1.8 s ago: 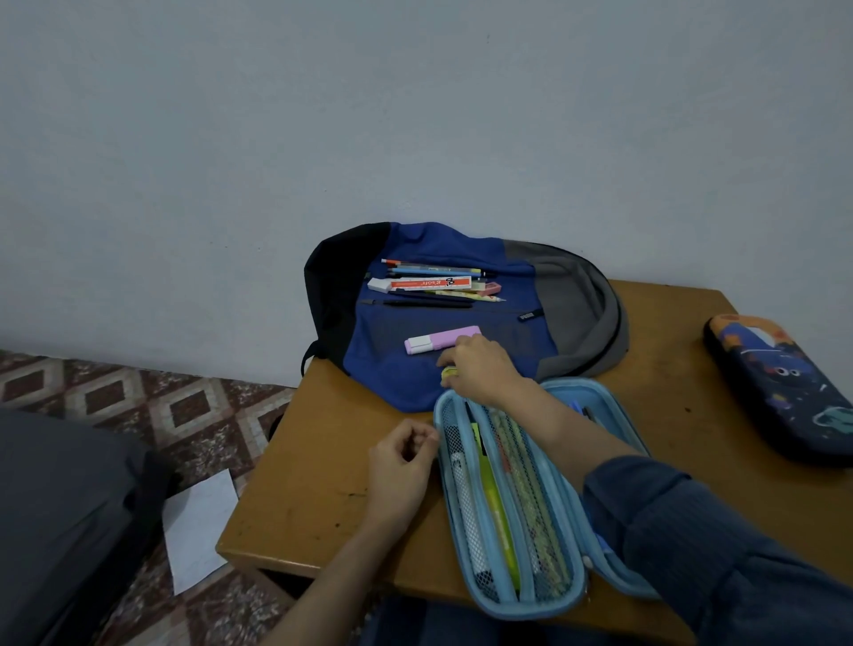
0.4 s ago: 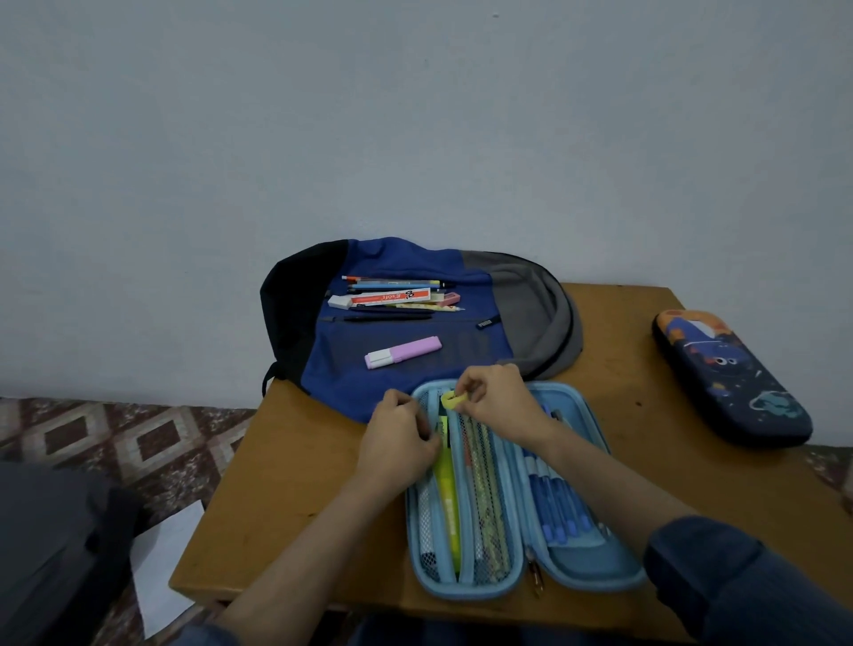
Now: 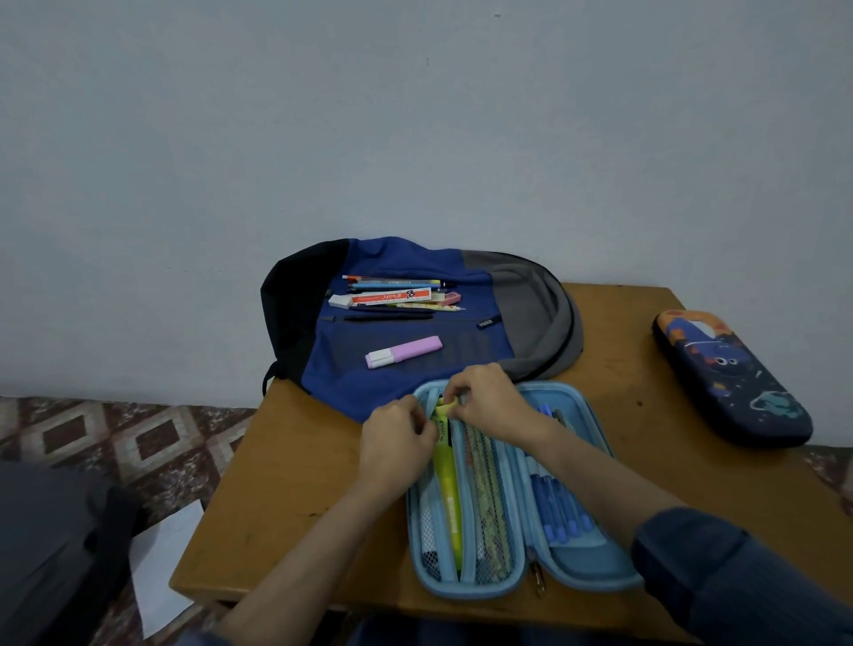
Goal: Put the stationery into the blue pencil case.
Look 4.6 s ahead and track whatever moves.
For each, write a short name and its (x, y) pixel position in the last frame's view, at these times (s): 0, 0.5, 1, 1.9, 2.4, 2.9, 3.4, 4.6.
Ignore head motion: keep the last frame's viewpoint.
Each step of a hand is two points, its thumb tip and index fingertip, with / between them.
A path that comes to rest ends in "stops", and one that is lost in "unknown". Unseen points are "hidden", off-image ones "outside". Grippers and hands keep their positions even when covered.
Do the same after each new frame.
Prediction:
left hand: (426, 412)/(421, 420) (428, 416)/(423, 426) (433, 445)/(429, 402) (450, 469)/(442, 410) (448, 470)/(433, 406) (430, 455)/(422, 401) stops
right hand: (441, 405)/(444, 398) (443, 401)/(443, 406) (450, 408)/(459, 415) (453, 417)/(473, 435) (462, 456)/(457, 445) (460, 401)/(456, 415) (446, 383)/(450, 387) (441, 388)/(451, 381)

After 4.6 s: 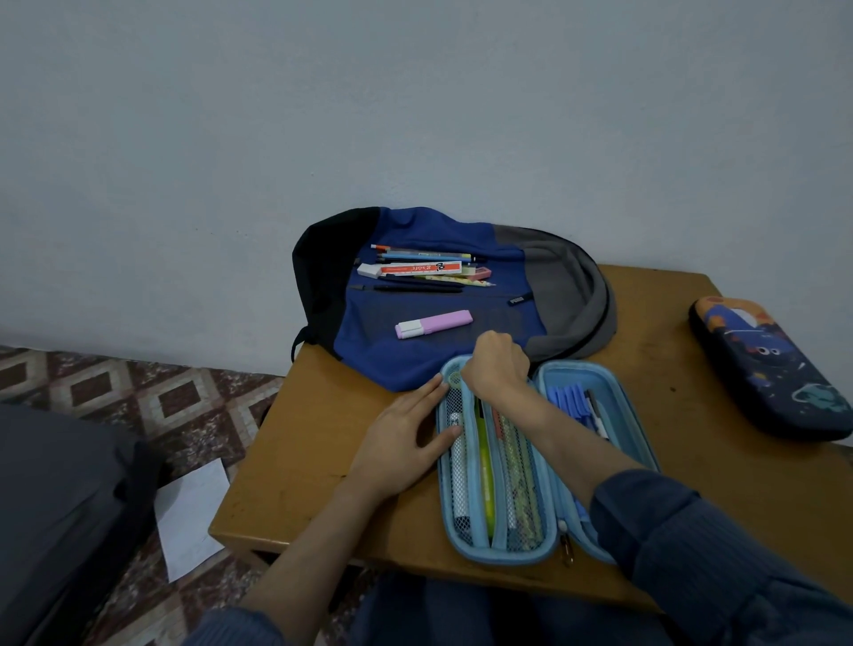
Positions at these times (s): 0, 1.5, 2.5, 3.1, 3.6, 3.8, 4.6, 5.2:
right hand: (473, 362)/(482, 356) (480, 403)/(492, 407) (479, 389)/(493, 394) (478, 387)/(487, 391) (469, 385)/(479, 381) (471, 386)/(489, 390) (483, 406)/(489, 411) (487, 444)/(494, 442)

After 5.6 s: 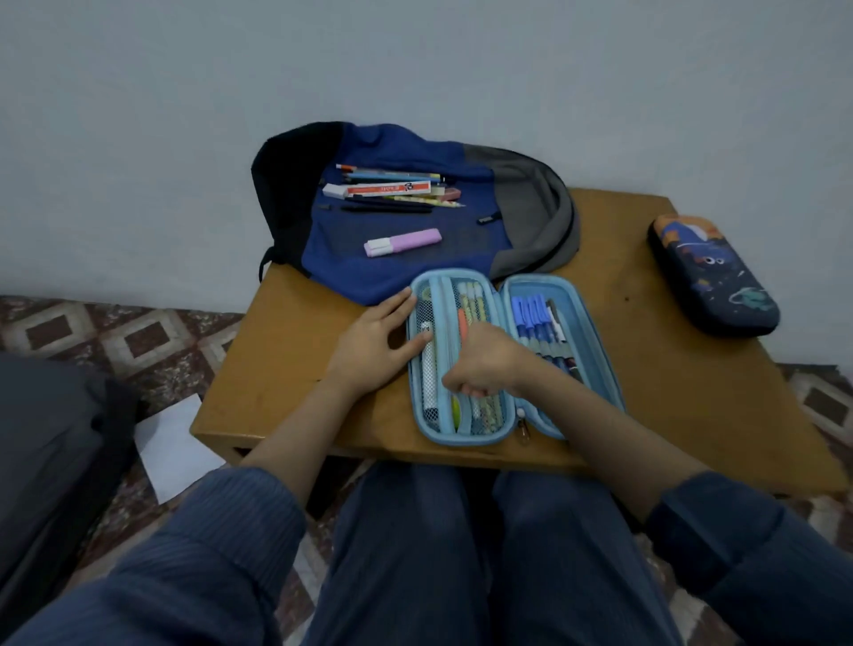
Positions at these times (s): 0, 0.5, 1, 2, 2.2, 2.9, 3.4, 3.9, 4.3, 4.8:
blue space-print pencil case: (509, 357) (512, 357) (509, 370) (509, 370) (509, 370) (502, 363) (501, 364) (498, 365) (493, 356) (531, 360)
pink highlighter: (403, 242) (403, 242) (403, 242) (441, 210) (492, 214) (584, 341) (587, 351) (587, 351) (579, 368) hidden
left hand: (430, 330)/(415, 287) (430, 330)/(416, 285) (421, 306)/(406, 266) (365, 283)/(350, 263) (393, 276)/(380, 249) (515, 370)/(497, 314) (507, 368)/(496, 316) (432, 345)/(395, 329) (435, 324)/(449, 328) (595, 352)/(567, 319)
right hand: (454, 382)/(454, 371) (448, 416)/(468, 409) (453, 312)/(461, 326) (436, 232)/(451, 230) (479, 235)/(494, 242) (576, 343)/(610, 345) (586, 347)/(620, 353) (577, 353)/(609, 355) (570, 368)/(593, 371) (601, 343)/(593, 378)

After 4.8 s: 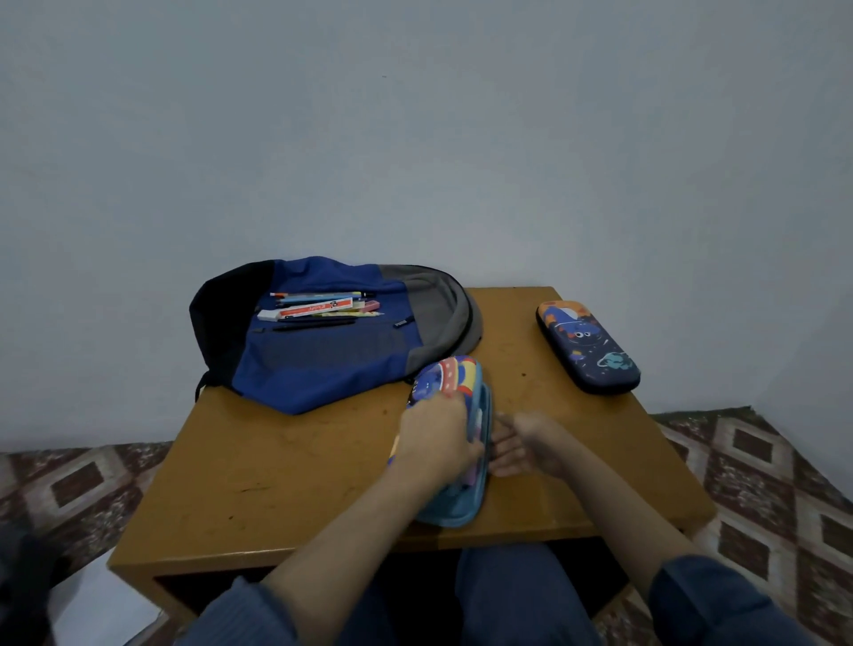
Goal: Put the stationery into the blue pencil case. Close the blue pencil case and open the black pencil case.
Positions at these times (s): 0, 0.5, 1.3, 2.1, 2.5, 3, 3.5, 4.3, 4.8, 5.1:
blue space-print pencil case: (446, 440) (443, 446) (425, 448) (425, 444) (438, 455) (452, 461) (406, 457) (379, 474) (428, 425) (427, 430)
left hand: (479, 423)/(456, 399) (417, 424)/(424, 408) (333, 441)/(339, 444) (322, 435)/(326, 435) (354, 441)/(361, 432) (383, 463)/(394, 458) (354, 424)/(362, 422) (320, 449)/(330, 447) (329, 449)/(335, 451) (365, 456)/(340, 479)
right hand: (495, 415)/(491, 447) (482, 424)/(492, 441) (418, 507)/(372, 424) (393, 469)/(405, 386) (387, 458)/(423, 374) (433, 418)/(477, 448) (452, 464)/(402, 404) (417, 490)/(365, 404) (408, 467)/(445, 390) (427, 476)/(441, 392)

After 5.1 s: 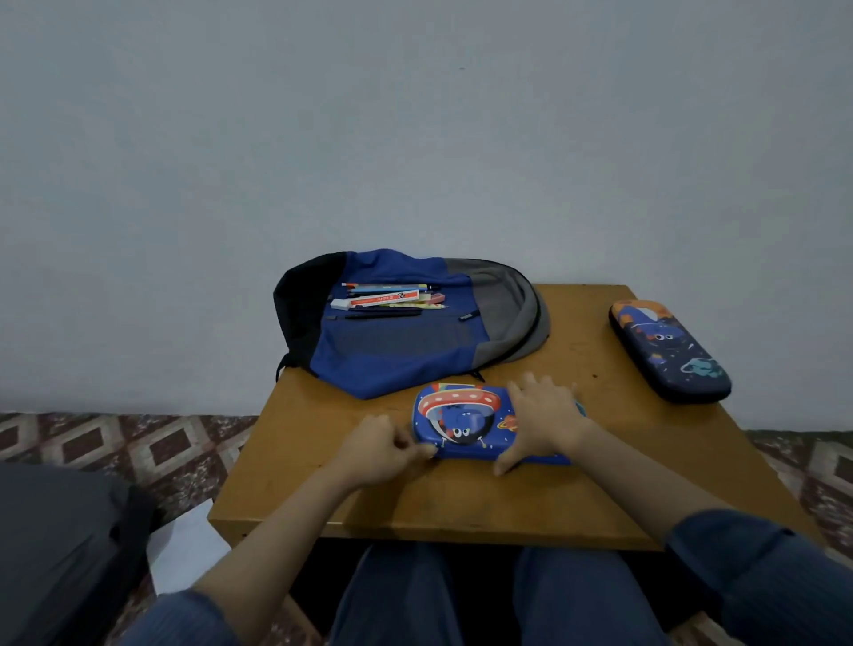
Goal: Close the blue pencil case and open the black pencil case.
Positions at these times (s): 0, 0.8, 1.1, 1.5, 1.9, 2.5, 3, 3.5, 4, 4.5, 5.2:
blue space-print pencil case: (496, 424) (543, 413) (591, 356) (584, 333) (593, 345) (596, 348) (601, 345) stops
black dinosaur-print pencil case: (669, 350) (669, 350) (669, 350) (669, 350) (669, 350) (659, 345) (671, 342) (521, 318) (491, 352) (520, 352) (492, 457)
left hand: (434, 444)/(410, 464) (534, 432)/(521, 442) (581, 383)/(570, 386) (586, 354)/(574, 363) (591, 363)/(568, 367) (598, 375)/(574, 366) (593, 355)/(562, 345) (516, 326)/(502, 323) (440, 344)/(449, 363) (428, 394)/(434, 406) (415, 362)/(420, 371)
right hand: (495, 470)/(510, 387) (547, 445)/(549, 435) (601, 386)/(619, 375) (604, 348)/(626, 350) (625, 372)/(634, 363) (643, 386)/(696, 345) (651, 369)/(711, 346) (546, 348)/(588, 321) (515, 342)/(508, 347) (533, 346)/(534, 355) (502, 390)/(476, 410)

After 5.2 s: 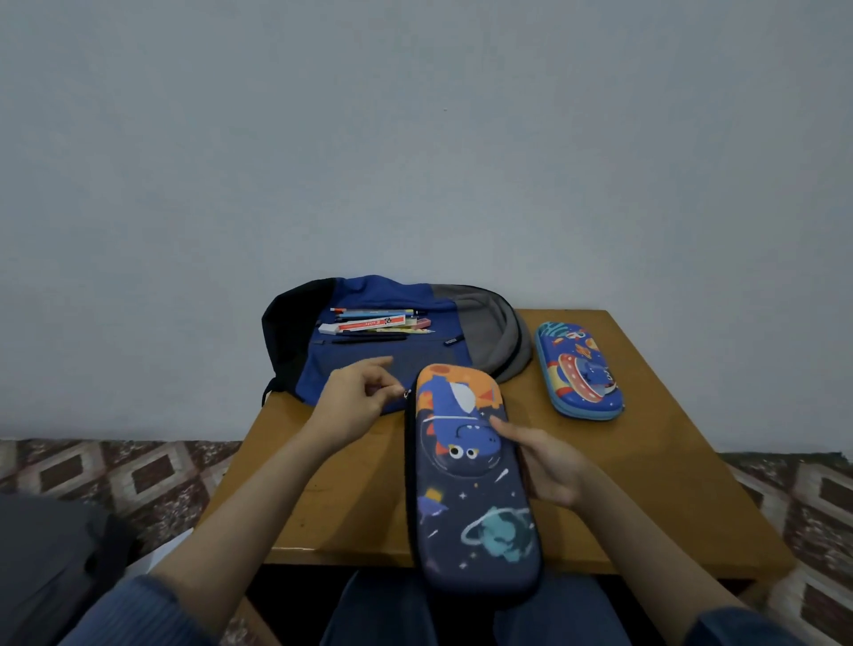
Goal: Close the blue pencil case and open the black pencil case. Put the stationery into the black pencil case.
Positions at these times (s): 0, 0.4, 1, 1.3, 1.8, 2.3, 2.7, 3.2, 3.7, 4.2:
black dinosaur-print pencil case: (471, 480) (484, 396) (523, 395) (509, 405) (477, 417) (475, 436) (466, 458) (479, 484) stops
left hand: (396, 386)/(400, 395) (395, 389)/(389, 407) (436, 422)/(435, 425) (412, 405)/(415, 411) (516, 453)/(451, 380) (456, 422)/(446, 418) (393, 466)/(386, 420) (376, 439)/(371, 415) (372, 348)/(369, 341) (388, 317)/(377, 305)
right hand: (475, 414)/(453, 433) (593, 392)/(536, 397) (508, 381)/(517, 390) (513, 403)/(506, 394) (480, 394)/(489, 393) (520, 408)/(504, 411) (540, 420)/(519, 442) (525, 399)/(530, 389) (453, 351)/(447, 345) (440, 348)/(437, 335)

